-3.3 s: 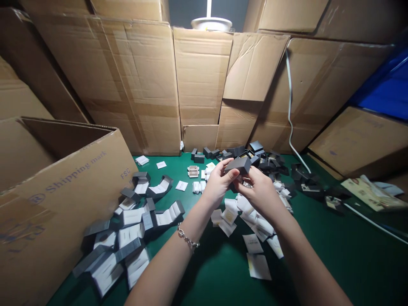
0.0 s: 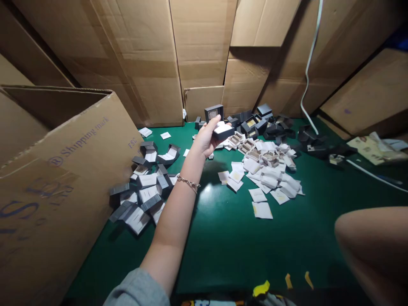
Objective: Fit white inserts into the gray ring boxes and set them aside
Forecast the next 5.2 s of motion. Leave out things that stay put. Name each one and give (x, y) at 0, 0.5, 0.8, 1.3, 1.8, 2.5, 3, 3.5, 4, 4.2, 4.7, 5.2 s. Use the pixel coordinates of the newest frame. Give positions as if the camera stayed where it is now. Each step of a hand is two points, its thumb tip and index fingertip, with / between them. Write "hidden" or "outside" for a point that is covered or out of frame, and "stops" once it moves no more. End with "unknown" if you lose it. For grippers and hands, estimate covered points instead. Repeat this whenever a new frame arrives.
gray ring box: (219, 125) (218, 125) (216, 125) (212, 125) (215, 127) (223, 133) (231, 135) (217, 129) (216, 127) (216, 128) (215, 127) (221, 129)
flat white insert card: (235, 184) (235, 184) (235, 184) (235, 182) (237, 183) (247, 132) (232, 128) (254, 151) (233, 178) stops
flat white insert card: (237, 175) (237, 175) (237, 175) (237, 175) (237, 175) (237, 175) (237, 175) (237, 175) (235, 173) (236, 172) (241, 129) (249, 127)
left hand: (220, 114)/(222, 115) (217, 114)/(220, 116) (215, 115)/(219, 116) (208, 113)/(214, 115) (211, 115)/(218, 118) (220, 117)/(224, 123) (219, 120)/(240, 125) (204, 116)/(223, 122) (203, 114)/(221, 119) (204, 114)/(221, 119) (203, 115)/(220, 119) (209, 117)/(226, 119)

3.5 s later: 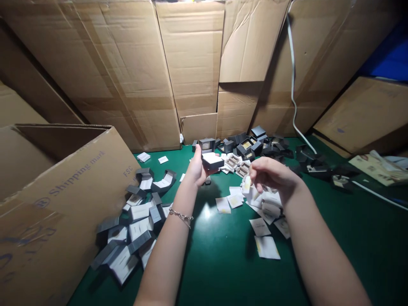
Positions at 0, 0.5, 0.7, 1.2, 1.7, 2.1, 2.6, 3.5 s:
gray ring box: (210, 156) (209, 155) (210, 155) (209, 155) (215, 156) (219, 159) (228, 164) (235, 169)
flat white insert card: (247, 183) (228, 211) stops
flat white insert card: (235, 201) (233, 200) (234, 199) (232, 158) (239, 157) (237, 155) (229, 159) (236, 161)
left hand: (197, 144)/(216, 149) (196, 143)/(214, 146) (197, 144)/(215, 146) (196, 144)/(213, 146) (202, 145)/(219, 146) (207, 147)/(225, 149) (218, 150)/(235, 151) (229, 151)/(240, 156)
right hand: (245, 163)/(246, 178) (241, 205)/(233, 197) (241, 203)/(235, 198) (238, 165)/(236, 157) (235, 164)/(241, 154) (239, 161)/(245, 146) (241, 157)/(230, 151) (236, 154)/(236, 148)

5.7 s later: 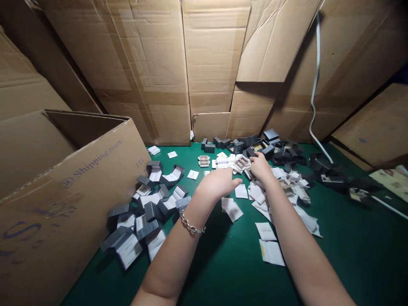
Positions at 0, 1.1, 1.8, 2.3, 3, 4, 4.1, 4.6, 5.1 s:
gray ring box: (252, 152) (219, 147) (219, 148) (226, 152) (243, 160) (240, 160) (239, 160) (238, 158) (241, 160)
flat white insert card: (234, 211) (234, 211) (235, 212) (253, 160) (249, 159) (244, 161) (244, 161) (241, 161) (221, 153)
left hand: (242, 180)/(234, 178) (209, 138)/(221, 136) (208, 140)/(223, 140) (217, 143)/(230, 145) (238, 150)/(248, 155) (235, 149)/(242, 153) (235, 148)/(239, 153) (230, 146)/(242, 151) (236, 146)/(245, 152)
right hand: (251, 162)/(245, 160) (254, 174)/(244, 176) (231, 199)/(229, 203) (255, 158)/(249, 160) (246, 157)/(243, 159) (244, 164)/(237, 157) (247, 166)/(239, 160) (248, 173)/(230, 170) (248, 173)/(231, 171)

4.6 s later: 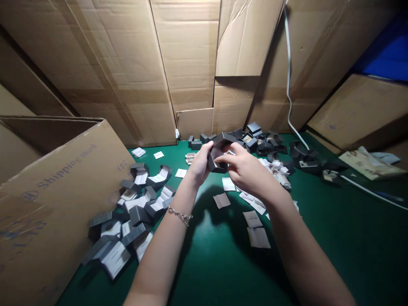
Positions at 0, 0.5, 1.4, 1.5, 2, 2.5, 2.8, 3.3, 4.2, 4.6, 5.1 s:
gray ring box: (220, 153) (223, 155) (176, 143) (175, 143) (200, 147) (192, 145) (194, 144) (205, 151) (212, 156) (218, 157) (226, 162)
flat white insert card: (221, 155) (202, 150) (177, 142) (176, 142) (199, 148) (193, 144) (195, 143) (207, 154) (214, 159) (218, 162) (224, 166)
white ring cushion insert: hidden hidden (201, 181) (201, 182) (218, 160) (221, 158) (225, 156) (229, 153) (228, 144) stops
left hand: (212, 141)/(223, 145) (217, 141)/(227, 146) (170, 140)/(183, 134) (170, 138)/(185, 133) (187, 131)/(206, 135) (187, 142)/(199, 139) (189, 138)/(202, 140) (208, 148)/(217, 144) (216, 152)/(223, 147) (222, 153)/(226, 151) (230, 157)/(233, 153)
right hand: (230, 166)/(213, 165) (231, 166)/(215, 166) (199, 185)/(200, 170) (199, 187)/(201, 177) (224, 167)/(212, 157) (226, 165)/(213, 152) (224, 163)/(220, 149) (233, 161)/(223, 146) (227, 147)/(225, 135) (235, 138)/(240, 131) (230, 144)/(227, 142)

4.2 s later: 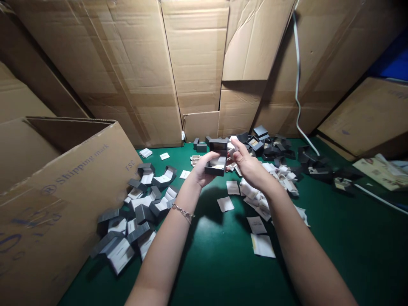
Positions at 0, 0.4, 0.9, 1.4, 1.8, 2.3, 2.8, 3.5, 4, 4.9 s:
gray ring box: (217, 158) (222, 160) (230, 165) (225, 158) (213, 152) (211, 152) (212, 153) (214, 152) (217, 152) (224, 150)
flat white insert card: (218, 162) (222, 164) (228, 169) (223, 163) (214, 154) (213, 155) (214, 155) hidden hidden hidden
white ring cushion insert: (233, 147) (237, 146) (235, 147) (245, 148) (244, 148) (243, 153) (240, 153) (237, 151) (231, 158) (233, 161)
left hand: (220, 154)/(228, 150) (227, 156)/(231, 154) (235, 160)/(238, 156) (228, 150)/(230, 150) (214, 145)/(214, 140) (213, 147)/(214, 143) (211, 145)/(216, 144) (214, 142)/(212, 142) unknown
right hand: (231, 150)/(231, 138) (241, 141)/(245, 135) (235, 147)/(232, 145) (243, 146)/(243, 144) (249, 139)/(240, 143) (248, 141)/(239, 147) (243, 142)/(235, 146) (238, 143)/(234, 143) (222, 160)/(224, 150) (224, 162)/(225, 143)

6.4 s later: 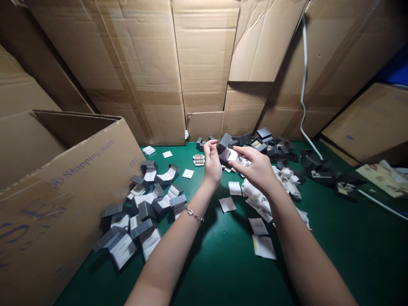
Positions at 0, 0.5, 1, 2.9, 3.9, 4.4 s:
gray ring box: (226, 150) (226, 152) (226, 156) (223, 159) (221, 162) (216, 161)
white ring cushion insert: (233, 156) (232, 159) (228, 161) (223, 165) (220, 165) (216, 163)
right hand: (230, 161)/(229, 149) (227, 164)/(228, 151) (232, 162)/(227, 157) (223, 169)/(220, 168) (223, 166)/(220, 167) (219, 167)/(218, 168)

